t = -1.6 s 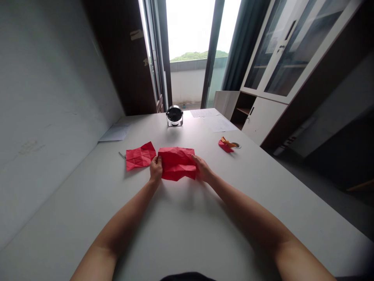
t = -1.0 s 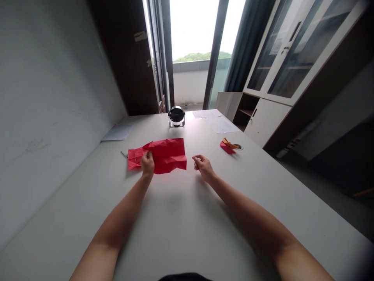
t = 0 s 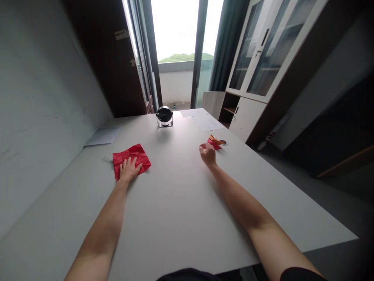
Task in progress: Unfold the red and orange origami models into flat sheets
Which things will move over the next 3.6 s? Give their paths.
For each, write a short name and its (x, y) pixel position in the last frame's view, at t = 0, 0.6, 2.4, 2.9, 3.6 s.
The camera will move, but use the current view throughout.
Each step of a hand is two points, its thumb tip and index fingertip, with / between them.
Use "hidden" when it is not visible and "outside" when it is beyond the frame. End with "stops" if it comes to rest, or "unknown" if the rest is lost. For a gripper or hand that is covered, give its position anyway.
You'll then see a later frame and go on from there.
red origami paper: (214, 145) (194, 145) (168, 169) (166, 161) (170, 165)
left hand: (141, 165)/(136, 159) (163, 167)/(166, 163) (164, 164)/(162, 168) (152, 159)/(152, 162) unknown
right hand: (201, 148)/(200, 148) (202, 152)/(201, 152) (178, 168)/(176, 170) (181, 162)/(179, 164) (183, 158)/(181, 159)

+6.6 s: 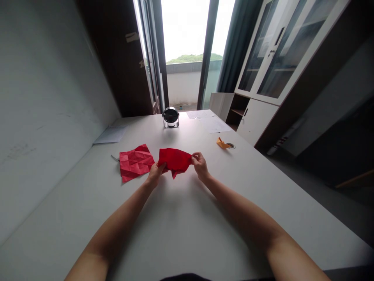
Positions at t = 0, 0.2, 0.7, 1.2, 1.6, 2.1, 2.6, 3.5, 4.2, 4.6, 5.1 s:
red origami paper: (175, 161) (177, 164) (179, 165) (175, 163) (178, 160) (180, 161) (180, 153) hidden (134, 160) (132, 156) (132, 156)
orange origami paper: (223, 144) (223, 144) (223, 144) (223, 144) (223, 144) (223, 144) (223, 144) (220, 142) (209, 142) (166, 159) (168, 161)
left hand: (167, 162)/(167, 163) (168, 163)/(169, 164) (167, 162)/(169, 163) (163, 160)/(164, 161) (162, 159)/(160, 163) (167, 165)/(165, 161) (157, 159)/(156, 158) unknown
right hand: (192, 157)/(193, 157) (194, 156)/(194, 156) (196, 153)/(196, 152) (186, 161)/(184, 161) (188, 158)/(189, 160) (189, 157)/(189, 160) (197, 152)/(192, 158) (221, 143)/(222, 143) (213, 148)/(212, 147) (175, 164)/(173, 164) (174, 166)/(172, 167)

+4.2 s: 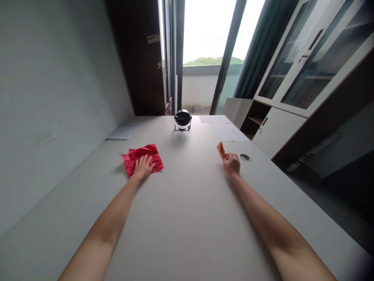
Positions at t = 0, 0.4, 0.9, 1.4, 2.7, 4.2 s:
orange origami paper: (221, 150) (173, 164) (175, 166) (175, 166) (181, 171) (173, 170)
left hand: (155, 163)/(152, 157) (166, 160)/(168, 156) (171, 168)/(172, 168) (172, 163)/(172, 166) (179, 169)/(180, 172) (175, 168)/(174, 168)
right hand: (224, 157)/(224, 156) (182, 169)/(180, 169) (181, 171)/(179, 172) (182, 171)/(181, 172) (189, 162)/(190, 164) (180, 170)/(181, 175)

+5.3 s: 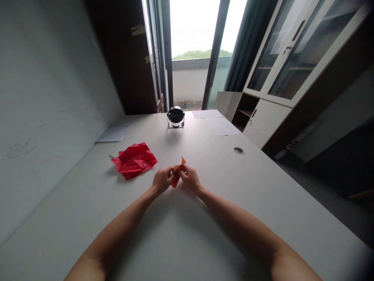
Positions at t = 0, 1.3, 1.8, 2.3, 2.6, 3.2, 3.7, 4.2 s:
orange origami paper: (177, 172) (175, 170) (175, 171) (172, 164) (172, 162) (150, 150) (135, 163) (135, 164)
left hand: (175, 174)/(175, 175) (166, 166)/(163, 165) (166, 163)/(166, 166) (153, 159)/(152, 162) (151, 158)/(152, 158) (137, 152)/(138, 151) (124, 159)/(118, 154) (146, 166)/(140, 159)
right hand: (180, 171)/(177, 172) (186, 163)/(189, 163) (183, 166)/(186, 168) (192, 159)/(194, 163) (191, 160)/(193, 162) (189, 160)/(191, 161) (188, 160)/(189, 162) (187, 160)/(188, 162)

